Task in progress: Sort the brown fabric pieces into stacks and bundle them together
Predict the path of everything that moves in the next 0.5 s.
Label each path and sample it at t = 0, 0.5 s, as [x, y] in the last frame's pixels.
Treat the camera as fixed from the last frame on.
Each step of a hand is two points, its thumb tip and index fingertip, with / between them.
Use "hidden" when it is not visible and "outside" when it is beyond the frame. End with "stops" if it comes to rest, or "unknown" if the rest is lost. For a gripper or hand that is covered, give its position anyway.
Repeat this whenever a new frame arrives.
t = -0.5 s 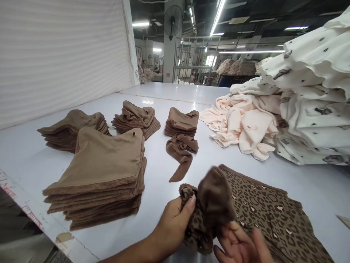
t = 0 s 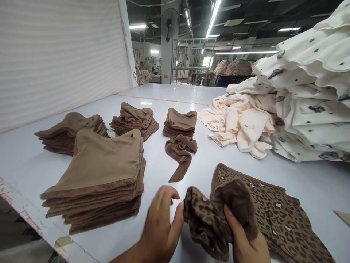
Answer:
brown fabric piece with leopard-print side: [220, 218] [231, 223]
left hand: [186, 211]/[187, 214] outside/[184, 262]
right hand: [222, 206]/[219, 204] [239, 208]/[233, 203]

